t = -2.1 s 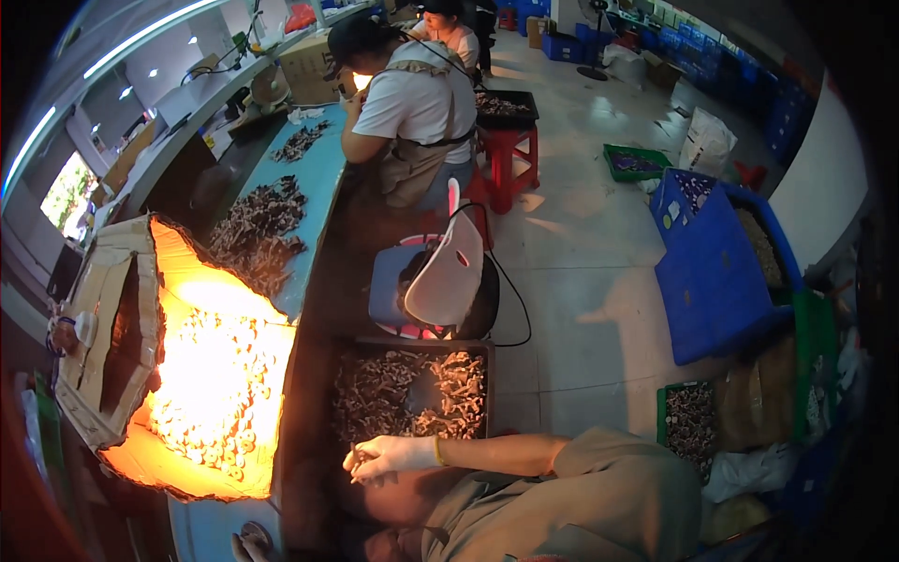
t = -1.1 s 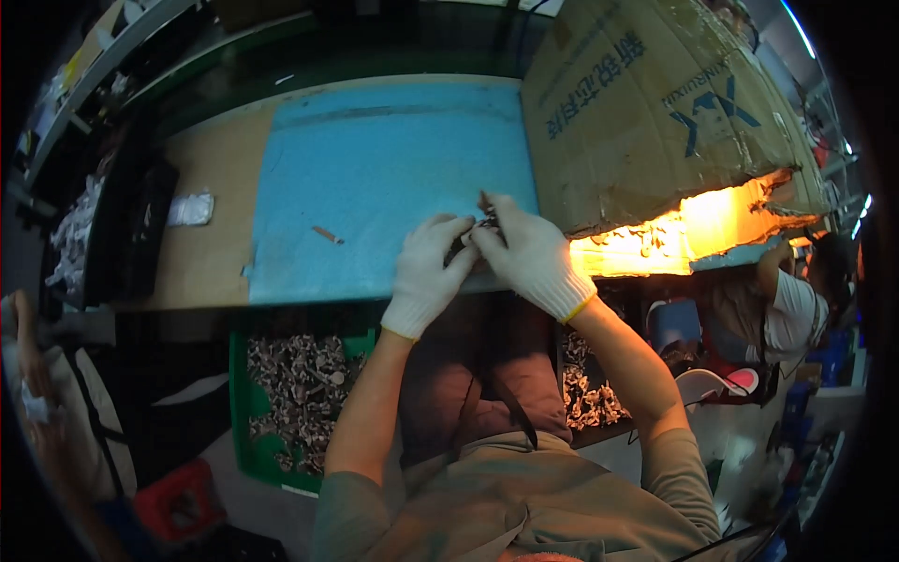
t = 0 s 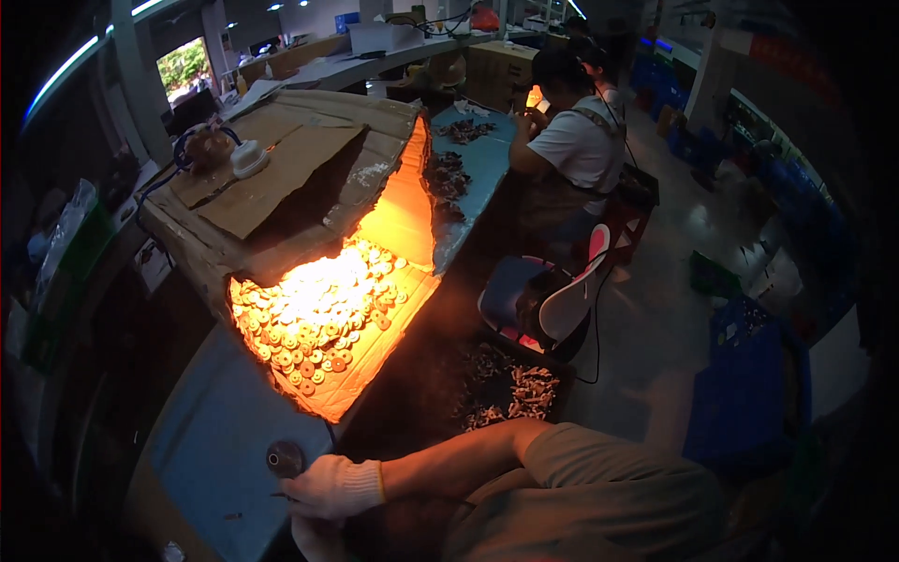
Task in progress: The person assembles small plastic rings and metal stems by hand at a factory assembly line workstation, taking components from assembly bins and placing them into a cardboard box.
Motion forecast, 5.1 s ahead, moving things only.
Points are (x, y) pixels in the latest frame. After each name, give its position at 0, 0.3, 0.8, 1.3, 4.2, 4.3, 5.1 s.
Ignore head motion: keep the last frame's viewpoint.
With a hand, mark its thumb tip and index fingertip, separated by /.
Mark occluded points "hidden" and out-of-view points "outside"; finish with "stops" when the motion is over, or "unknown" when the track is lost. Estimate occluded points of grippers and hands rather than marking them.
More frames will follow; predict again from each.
small brown plastic figure: (282, 495) (324, 511) hidden hidden hidden hidden hidden
left hand: (286, 505)/(296, 481) (340, 534)/(327, 522) (319, 556)/(310, 551) (284, 460)/(262, 451) (302, 472)/(305, 465) (285, 469)/(290, 464) (260, 443)/(259, 442)
right hand: (294, 508)/(295, 489) (325, 523)/(332, 521) (448, 429)/(446, 417) (493, 418)/(492, 407) (336, 354)/(339, 351) (331, 326)/(335, 324) (517, 398)/(513, 385)

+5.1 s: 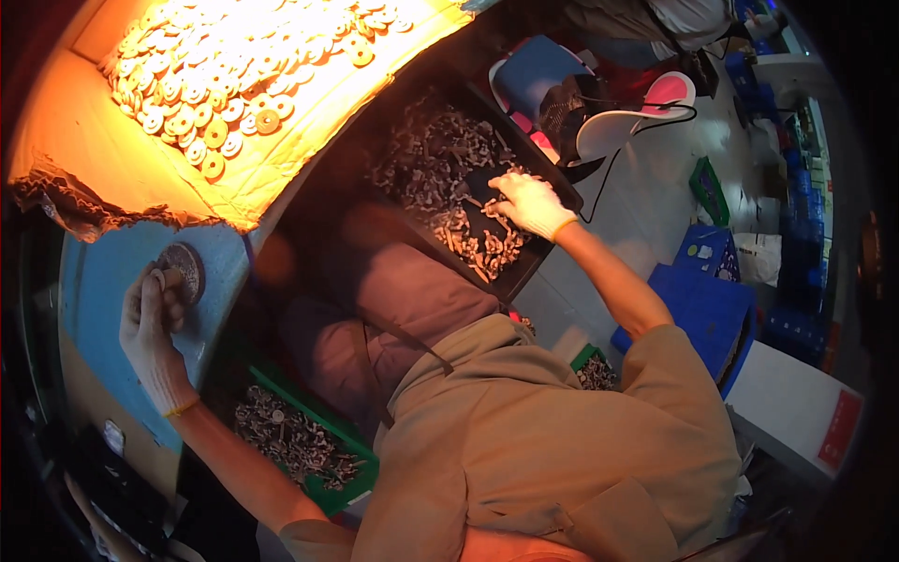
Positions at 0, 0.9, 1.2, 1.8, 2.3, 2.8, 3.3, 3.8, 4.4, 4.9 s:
small round plastic disc: (156, 278) (175, 266) hidden hidden hidden hidden hidden hidden hidden hidden
small brown plastic figure: hidden (250, 236) (158, 259) (158, 257) (156, 260) hidden hidden hidden hidden hidden
left hand: (148, 276)/(153, 267) (185, 268)/(166, 250) (182, 266)/(169, 247) (190, 258)/(187, 249) (187, 278)/(173, 257) (127, 278)/(136, 242) (272, 383)/(281, 362) (275, 476)/(264, 481) (180, 267)/(157, 256) (180, 270)/(163, 261)
right hand: (501, 205)/(499, 186) (250, 269)/(234, 223) (149, 279)/(148, 230) (152, 265)/(148, 226) (163, 270)/(161, 237) (198, 258)/(191, 245) (266, 383)/(250, 356) (323, 392)/(318, 373) (422, 154)/(415, 146) (246, 49)/(251, 47)

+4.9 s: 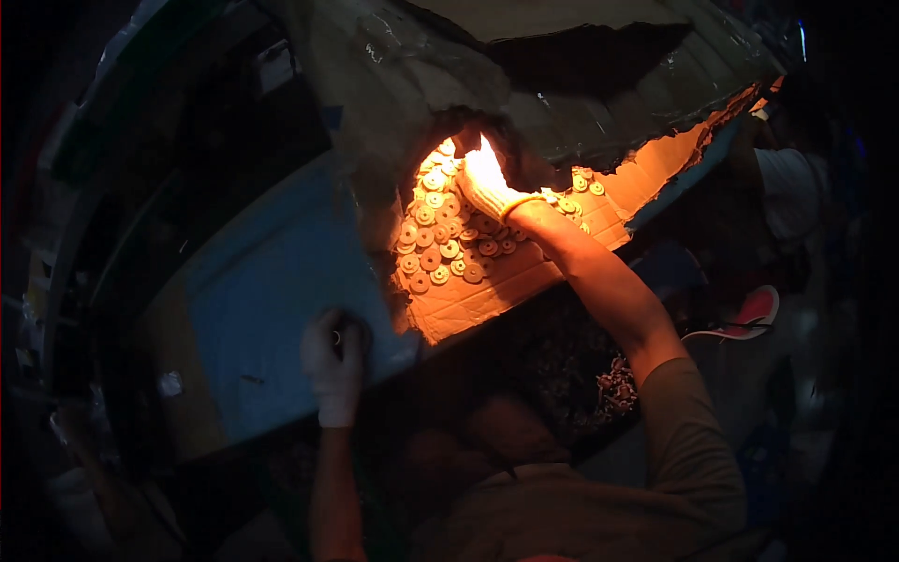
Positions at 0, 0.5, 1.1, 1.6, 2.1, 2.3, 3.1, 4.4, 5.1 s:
small brown plastic figure: hidden hidden hidden hidden hidden hidden hidden (540, 354) (349, 313)
left hand: (349, 328)/(337, 312) (360, 320)/(349, 303) (354, 337)/(334, 305) (329, 328)/(321, 304) (316, 326)/(306, 304) (311, 329)/(301, 307) (306, 319)/(300, 295) (339, 319)/(322, 295) (360, 331)/(344, 307)
right hand: (468, 191)/(468, 187) (521, 178)/(527, 177) (356, 339)/(344, 330) (340, 340)/(330, 323) (681, 319)/(701, 304) (708, 321)/(717, 304) (577, 379)/(579, 369) (540, 363)/(538, 340) (344, 321)/(347, 277)

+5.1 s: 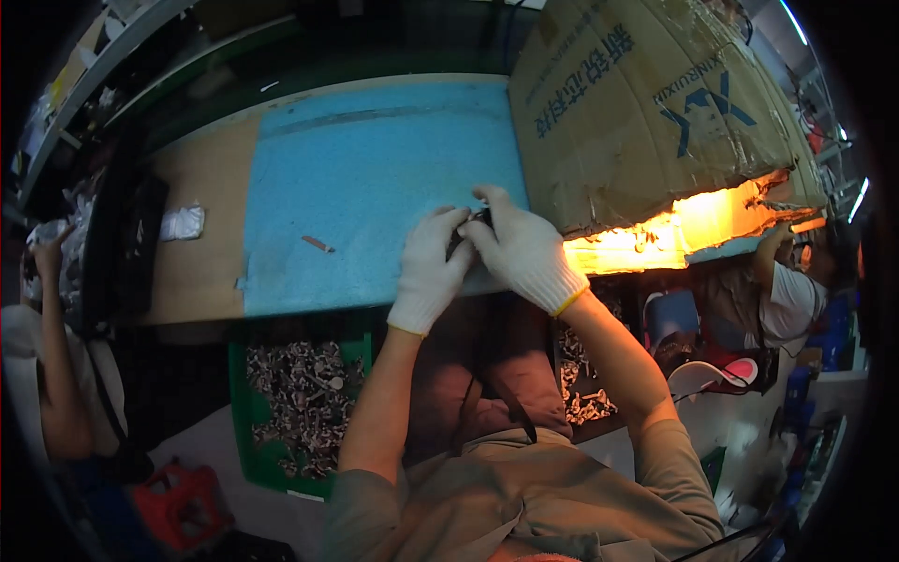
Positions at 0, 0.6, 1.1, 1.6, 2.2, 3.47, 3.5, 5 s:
small brown plastic figure: (479, 216) hidden hidden (379, 353) hidden hidden hidden hidden
left hand: (467, 240)/(462, 212) (430, 194)/(449, 186) (405, 266)/(434, 254) (403, 309)/(393, 289) (372, 323)/(344, 292) (448, 249)/(438, 225) (444, 250)/(434, 225) (452, 223)/(440, 204)
right hand: (476, 221)/(489, 185) (438, 232)/(441, 222) (420, 291)/(433, 280) (374, 376)/(367, 372) (604, 332)/(616, 321) (624, 176)/(629, 175) (628, 180)/(635, 177) (566, 347)/(568, 335)

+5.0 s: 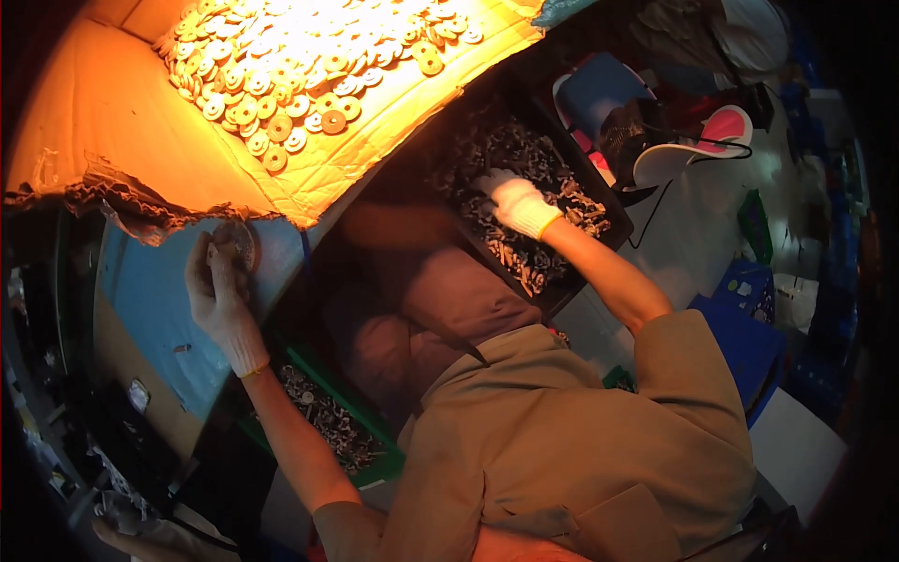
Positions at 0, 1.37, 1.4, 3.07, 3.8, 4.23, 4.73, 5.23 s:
left hand: (217, 250)/(208, 235) (241, 232)/(235, 213) (243, 231)/(236, 214) (308, 439)/(291, 440) (241, 251)/(229, 235) (259, 285)/(267, 253) (210, 248)/(219, 231) (203, 249)/(214, 240)
right hand: (485, 203)/(480, 187) (217, 232)/(201, 197) (217, 231)/(200, 199) (334, 163)/(332, 144) (379, 43)/(386, 37) (266, 265)/(265, 251) (444, 246)/(443, 234) (470, 152)/(485, 128)

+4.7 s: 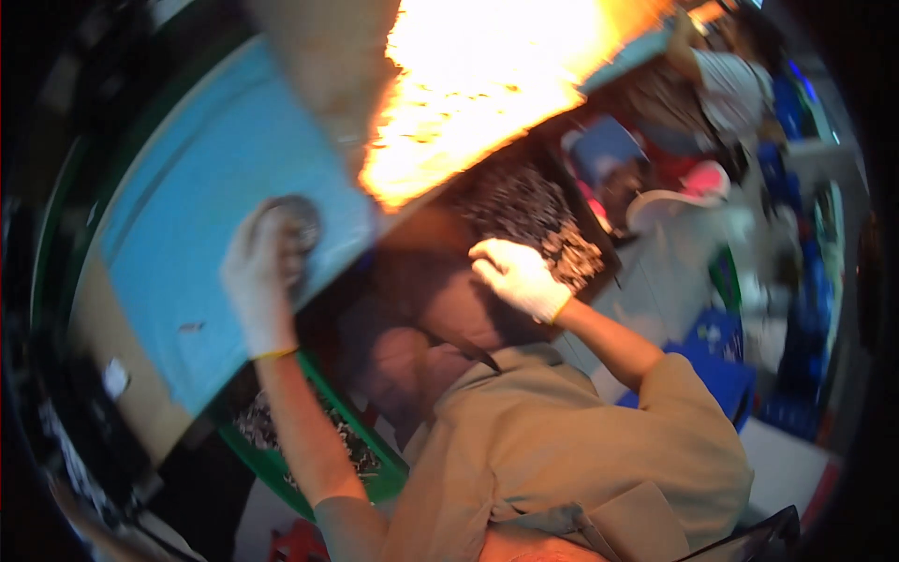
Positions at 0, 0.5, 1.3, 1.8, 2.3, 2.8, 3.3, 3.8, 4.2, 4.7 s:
small round plastic disc: hidden (269, 222) (290, 209) (300, 207) hidden hidden hidden hidden hidden hidden
small brown plastic figure: hidden hidden (514, 242) (297, 173) (292, 171) (296, 170) hidden hidden hidden (259, 218)
left hand: (276, 213)/(281, 202) (267, 212)/(272, 210) (282, 206)/(291, 201) (311, 207)/(297, 193) (285, 205)/(261, 186) (275, 167)/(271, 160) (291, 132)/(291, 124) (284, 160)/(279, 144) (268, 179)/(267, 157) (224, 254)/(257, 220)
right hand: (481, 266)/(480, 256) (500, 192)/(514, 174) (519, 221)/(507, 232) (286, 189)/(299, 153) (299, 184)/(282, 158) (320, 191)/(320, 170) (343, 179)/(338, 156) (331, 197)/(314, 172) (322, 197)/(321, 185) (250, 224)/(259, 198)

